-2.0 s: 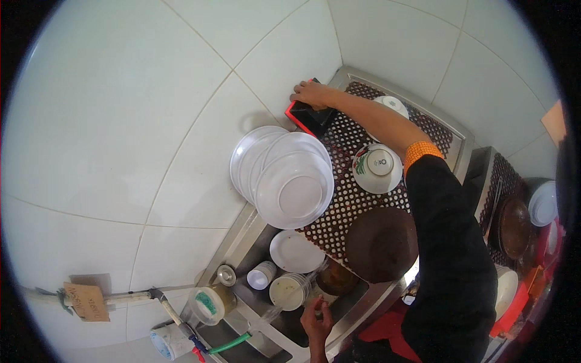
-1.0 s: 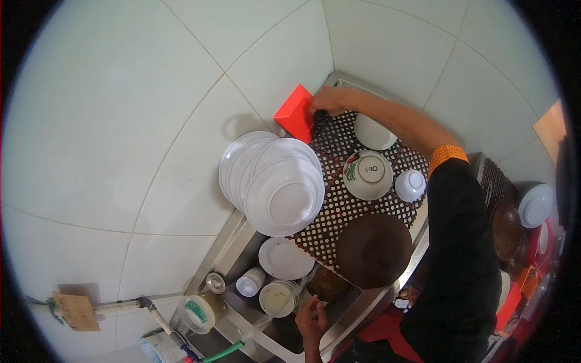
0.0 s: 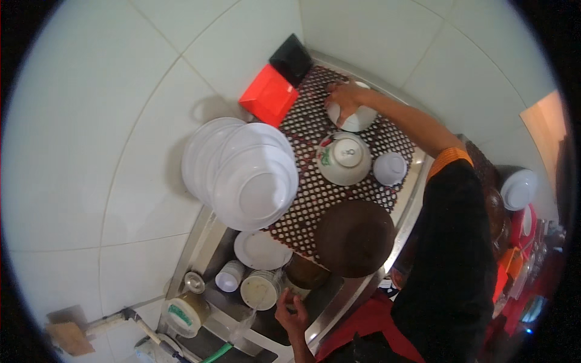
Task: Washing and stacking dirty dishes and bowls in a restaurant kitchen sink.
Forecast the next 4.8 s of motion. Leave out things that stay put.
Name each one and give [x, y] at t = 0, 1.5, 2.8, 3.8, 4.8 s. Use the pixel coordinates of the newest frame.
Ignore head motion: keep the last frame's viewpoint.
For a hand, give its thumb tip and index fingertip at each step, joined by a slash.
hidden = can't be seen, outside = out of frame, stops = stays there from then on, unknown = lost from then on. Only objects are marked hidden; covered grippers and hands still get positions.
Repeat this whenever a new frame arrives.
plain white ceramic bowl: [352, 107] [405, 127] [399, 125] stops
white bowl with green and red pattern: [344, 158] [349, 159] [387, 170] stops
small white plastic bowl: [390, 169] [390, 169] [336, 179] [342, 179] [342, 179]
left hand: [296, 297]/[287, 290] [343, 165]/[328, 152] [312, 277]/[313, 271] [258, 288]/[260, 280] [259, 280]/[261, 275]
right hand: [341, 116]/[323, 99] [391, 116]/[411, 106] [344, 190]/[338, 158] [243, 331]/[224, 325] [206, 361]/[211, 353]

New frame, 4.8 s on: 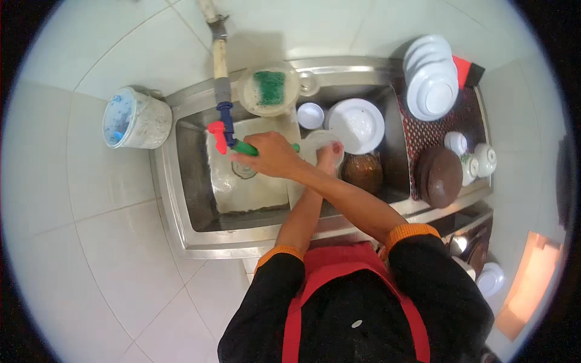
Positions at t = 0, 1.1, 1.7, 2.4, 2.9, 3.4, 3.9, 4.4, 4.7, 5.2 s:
yellow sponge with green scourer: [269, 88] [304, 76] [298, 79] [294, 81] [359, 141] [376, 161] [350, 167] [346, 158] [391, 165] [397, 182]
white ceramic soup bowl: [321, 149] [340, 144] [356, 153] [345, 164] [350, 164] [349, 166] [342, 161] [345, 151] [352, 158] [242, 178]
left hand: [333, 143]/[338, 141] [346, 143]/[340, 146] [357, 155]/[355, 152] [344, 154]/[344, 152] [336, 142]/[343, 145] [330, 146]/[344, 146] [335, 152]/[342, 156] [335, 145]/[334, 144] [338, 161]/[344, 145] [231, 179]/[232, 162]
right hand: [240, 156]/[252, 153] [304, 67]/[295, 59] [278, 102]/[276, 97] [283, 81]/[278, 73] [362, 133]/[353, 118] [369, 167]/[361, 160] [349, 173]/[346, 161] [347, 160]/[342, 153] [395, 152]/[385, 149] [407, 172]/[395, 166]

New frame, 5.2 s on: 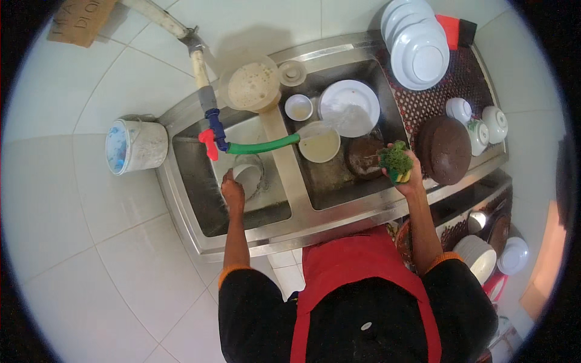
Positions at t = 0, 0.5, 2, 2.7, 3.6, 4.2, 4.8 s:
yellow sponge with green scourer: [396, 162] [398, 161] [348, 146] [348, 166] [244, 79] [262, 70] [393, 137]
white ceramic soup bowl: [320, 142] [321, 141] [354, 163] [355, 155] [270, 194] [269, 187] hidden
left hand: [233, 183]/[230, 167] [323, 154]/[322, 154] [329, 147]/[345, 145] [335, 146]/[340, 143] [273, 205]/[277, 187] [259, 183]/[260, 173] [339, 154]/[334, 153]
right hand: [405, 150]/[392, 145] [411, 148]/[396, 144] [345, 154]/[350, 140] [341, 158]/[338, 152] [250, 90]/[247, 82] [262, 69]/[254, 64] [400, 119]/[390, 111]

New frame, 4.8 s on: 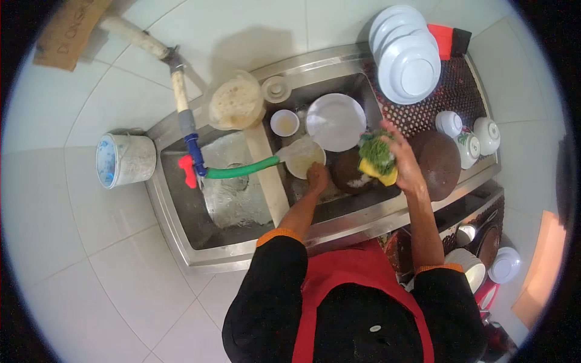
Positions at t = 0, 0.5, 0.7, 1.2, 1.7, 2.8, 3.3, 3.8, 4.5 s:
yellow sponge with green scourer: [378, 156] [332, 138] [358, 151] [327, 173] hidden [372, 191] [372, 201] [318, 151] [303, 185]
white ceramic soup bowl: [305, 159] [334, 170] [336, 172] [336, 183] [332, 168] [249, 205] [258, 208] stops
white ceramic soup bowl: hidden [310, 169] [310, 169] [310, 169] [310, 169] [310, 169] [321, 167] [350, 183] [348, 187]
left hand: [326, 168]/[321, 166] [317, 168]/[325, 162] [308, 160]/[325, 155] [315, 164]/[330, 164] [315, 153]/[327, 155] [234, 203]/[233, 192] [325, 183]/[320, 180] [297, 164]/[304, 158] [304, 172]/[312, 170]
right hand: [385, 137]/[375, 129] [332, 135]/[331, 133] [345, 137]/[335, 144] [327, 177]/[327, 168] [338, 196]/[334, 181] [370, 183]/[369, 171] [367, 195]/[362, 186] [313, 160]/[320, 150] [311, 202]/[304, 178]

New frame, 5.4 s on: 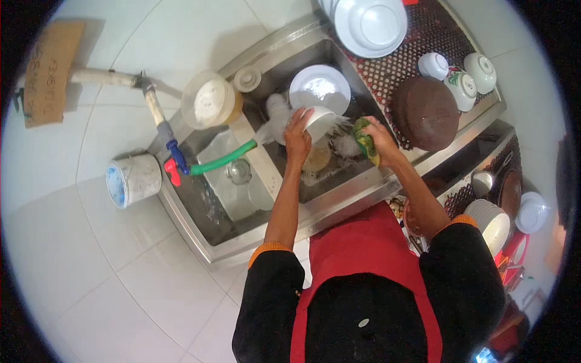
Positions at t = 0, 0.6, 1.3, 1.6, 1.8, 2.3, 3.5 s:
yellow sponge with green scourer: [366, 140] [213, 100] [241, 55] [350, 83] [378, 115] [324, 147] [207, 103]
white ceramic soup bowl: [317, 124] [237, 194] [260, 193] stops
white ceramic soup bowl: [317, 156] [317, 156] [317, 156] [317, 156] [311, 151] [319, 149] [311, 108]
left hand: [303, 130]/[310, 112] [229, 194]/[226, 176] [280, 163]/[267, 158] [317, 159]/[310, 162] [313, 162]/[310, 168] [310, 151]/[297, 145] [300, 102]/[302, 95]
right hand: [364, 128]/[358, 122] [209, 99]/[196, 94] [229, 44]/[228, 38] [346, 69]/[342, 59] [375, 106]/[372, 95] [322, 144]/[322, 134] [229, 76]/[228, 71]

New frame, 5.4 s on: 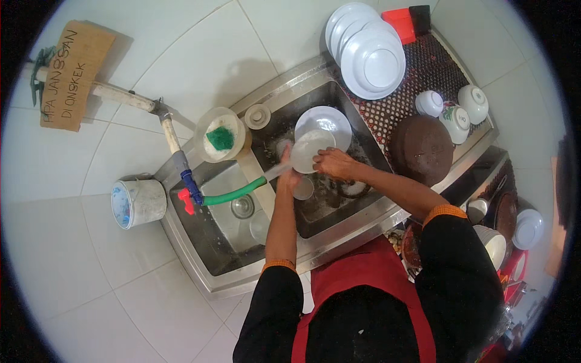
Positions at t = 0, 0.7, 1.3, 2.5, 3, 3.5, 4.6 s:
yellow sponge with green scourer: [220, 139] [220, 139] [220, 139] [220, 139] [221, 140] [220, 131] [326, 145]
white ceramic soup bowl: [313, 152] [322, 141] [347, 157] [458, 128] stops
small white plastic cup: [303, 188] [303, 188] hidden [315, 183] [307, 209] [282, 227] [324, 172]
left hand: [288, 148]/[302, 146] [297, 138]/[306, 134] [306, 161]/[321, 156] [318, 179]/[313, 182] [330, 184]/[335, 182] [317, 190]/[327, 186] [305, 160]/[322, 155]
right hand: [321, 169]/[318, 166] [328, 166]/[321, 156] [346, 170]/[362, 138] [471, 111]/[473, 111] [231, 142]/[223, 133] [218, 138]/[213, 126] [323, 156]/[326, 136]

